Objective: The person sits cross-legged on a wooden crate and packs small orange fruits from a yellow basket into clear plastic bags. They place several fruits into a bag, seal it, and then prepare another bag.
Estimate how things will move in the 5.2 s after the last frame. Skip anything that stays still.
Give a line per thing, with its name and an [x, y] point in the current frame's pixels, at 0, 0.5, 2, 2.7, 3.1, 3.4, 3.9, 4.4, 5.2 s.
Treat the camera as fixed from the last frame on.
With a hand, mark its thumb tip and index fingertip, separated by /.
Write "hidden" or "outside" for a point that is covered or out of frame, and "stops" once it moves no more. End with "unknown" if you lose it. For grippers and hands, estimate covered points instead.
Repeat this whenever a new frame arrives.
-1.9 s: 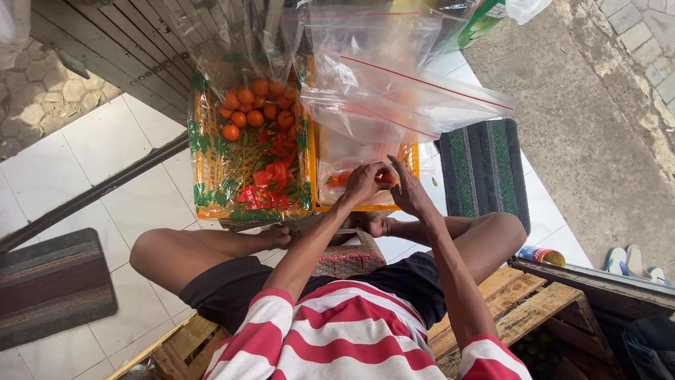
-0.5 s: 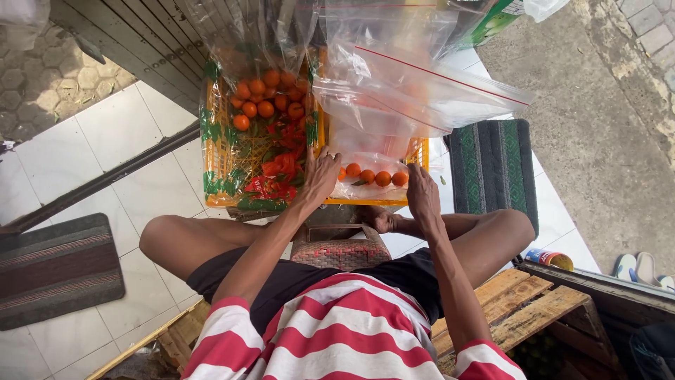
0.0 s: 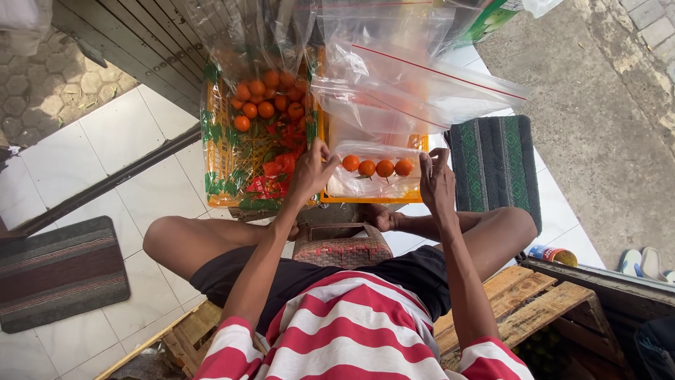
clear zip bag with small orange fruits: [376, 171] [375, 178] [372, 180] [372, 195] [373, 193] [371, 186] [372, 181] [371, 184] [371, 189]
left hand: [335, 156]/[327, 155] [342, 152]/[336, 158] [325, 168]/[320, 166] [328, 191]/[328, 180] [333, 189]/[326, 181] [327, 179]/[322, 172] [328, 176]/[323, 170] [334, 171]/[330, 172] [332, 178]/[323, 179]
right hand: [423, 154]/[429, 156] [422, 164]/[408, 174] [421, 187]/[425, 175] [417, 205]/[418, 192] [413, 203]/[422, 198] [417, 183]/[428, 188] [422, 180]/[428, 184] [417, 186]/[417, 185] [411, 192]/[419, 196]

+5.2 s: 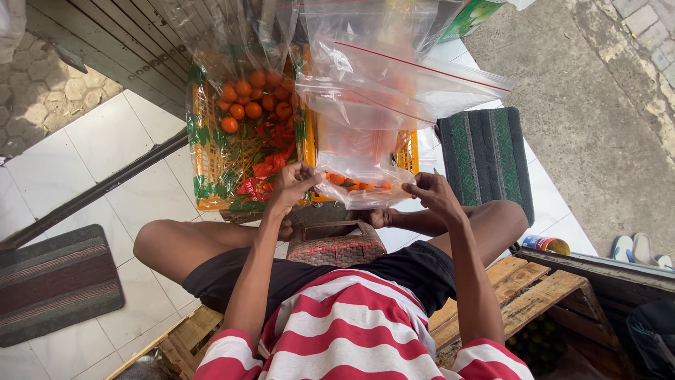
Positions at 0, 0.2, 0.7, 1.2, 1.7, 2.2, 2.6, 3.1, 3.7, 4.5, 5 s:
clear zip bag with small orange fruits: [362, 185] [364, 179] [362, 186] [360, 193] [365, 183] [365, 182] [367, 187] [359, 198] [364, 191] [370, 176] [369, 172]
left hand: [323, 176]/[313, 177] [313, 176]/[308, 175] [315, 178]/[308, 171] [314, 187]/[307, 183] [315, 183]/[310, 177] [303, 182]/[305, 173] [304, 184]/[306, 178] [304, 197]/[304, 189] [311, 204]/[310, 192] [312, 182]/[309, 179] [314, 173]/[313, 167]
right hand: [402, 186]/[410, 190] [416, 180]/[426, 185] [408, 187]/[412, 182] [407, 203]/[411, 196] [422, 184]/[431, 185] [428, 186]/[430, 194] [427, 190]/[433, 196] [412, 218]/[411, 204] [419, 193]/[428, 190] [436, 176]/[445, 169] [425, 182]/[427, 177]

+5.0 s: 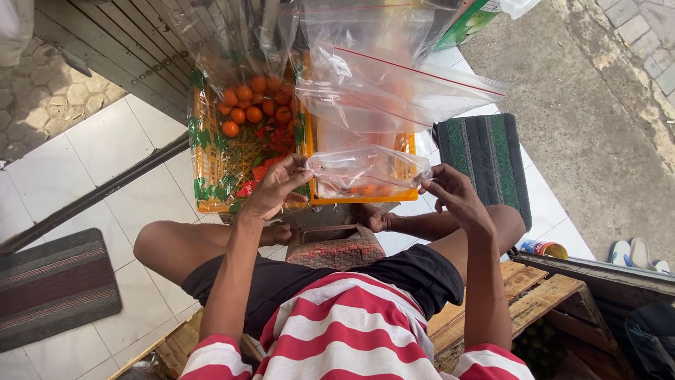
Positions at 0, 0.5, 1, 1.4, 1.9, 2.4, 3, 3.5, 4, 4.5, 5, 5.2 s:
clear zip bag with small orange fruits: [367, 173] [368, 177] [363, 182] [367, 187] [370, 183] [368, 195] [362, 194] [361, 176] [366, 178] [373, 174] stops
left hand: [313, 174]/[312, 169] [307, 172]/[299, 175] [308, 183]/[310, 166] [313, 188]/[315, 179] [311, 169]/[307, 166] [310, 189]/[312, 184] [297, 179]/[304, 175] [314, 169]/[301, 159] [300, 167]/[303, 165] [312, 167]/[308, 168] [313, 172]/[321, 158] [302, 171]/[311, 159]
right hand: [422, 183]/[424, 179] [441, 178]/[445, 174] [420, 173]/[424, 176] [435, 186]/[434, 177] [435, 178]/[432, 169] [445, 195]/[438, 187] [427, 213]/[430, 205] [426, 194]/[431, 185] [428, 186]/[441, 189] [448, 176]/[455, 193] [426, 196]/[435, 188] [440, 182]/[452, 187]

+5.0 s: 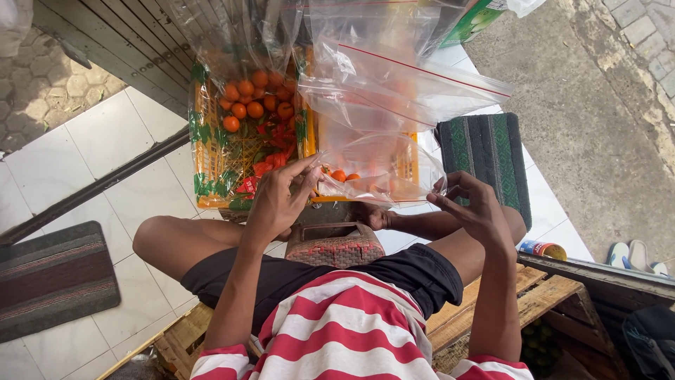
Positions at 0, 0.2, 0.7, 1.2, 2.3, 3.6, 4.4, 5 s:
left hand: [315, 171]/[323, 157] [304, 170]/[313, 158] [306, 173]/[317, 168] [297, 170]/[309, 159] [303, 172]/[318, 165] [303, 156]/[311, 150] [316, 144]/[321, 136] [323, 155]/[326, 150]
right hand: [428, 197]/[438, 189] [443, 183]/[455, 188] [462, 176]/[468, 198] [448, 182]/[457, 214] [448, 163]/[457, 166] [460, 177]/[462, 162] [439, 151]/[447, 132] [336, 153]/[335, 149]

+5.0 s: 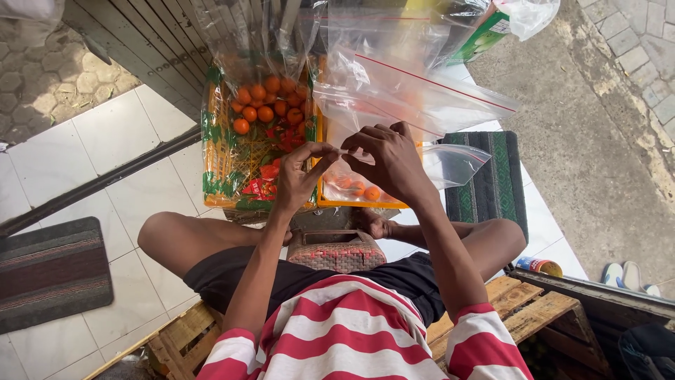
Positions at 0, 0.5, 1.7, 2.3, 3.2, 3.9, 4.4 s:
clear zip bag with small orange fruits: [390, 175] [390, 175] [391, 176] [386, 177] [382, 183] [382, 183] [371, 180]
left hand: [335, 157]/[339, 152] [332, 158]/[336, 154] [329, 152]/[333, 152] [314, 151]/[323, 154] [316, 138]/[324, 157] [323, 130]/[325, 163] [331, 140]/[339, 161]
right hand: [349, 156]/[348, 152] [342, 159]/[345, 159] [335, 154]/[342, 157] [344, 159]/[347, 162] [332, 161]/[345, 161] [349, 161]/[354, 163] [365, 168]/[373, 171]

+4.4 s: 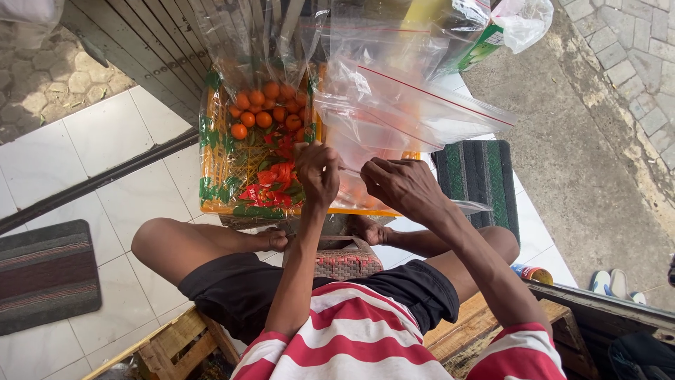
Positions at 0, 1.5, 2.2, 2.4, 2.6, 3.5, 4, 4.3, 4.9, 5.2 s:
left hand: [332, 150]/[339, 170] [305, 139]/[324, 166] [322, 174]/[338, 146] [359, 185]/[355, 154] [386, 167]/[366, 166] [386, 164]/[368, 169] [376, 155]/[358, 161] [369, 155]/[352, 160] [359, 150]/[344, 156] [351, 146]/[337, 154]
right hand: [365, 178]/[373, 182] [378, 191]/[383, 195] [389, 181]/[401, 185] [389, 180]/[403, 183] [385, 180]/[399, 183] [401, 189]/[404, 192] [403, 192]/[407, 194] [403, 194]/[405, 195] [404, 200]/[404, 198] [408, 204]/[410, 202]

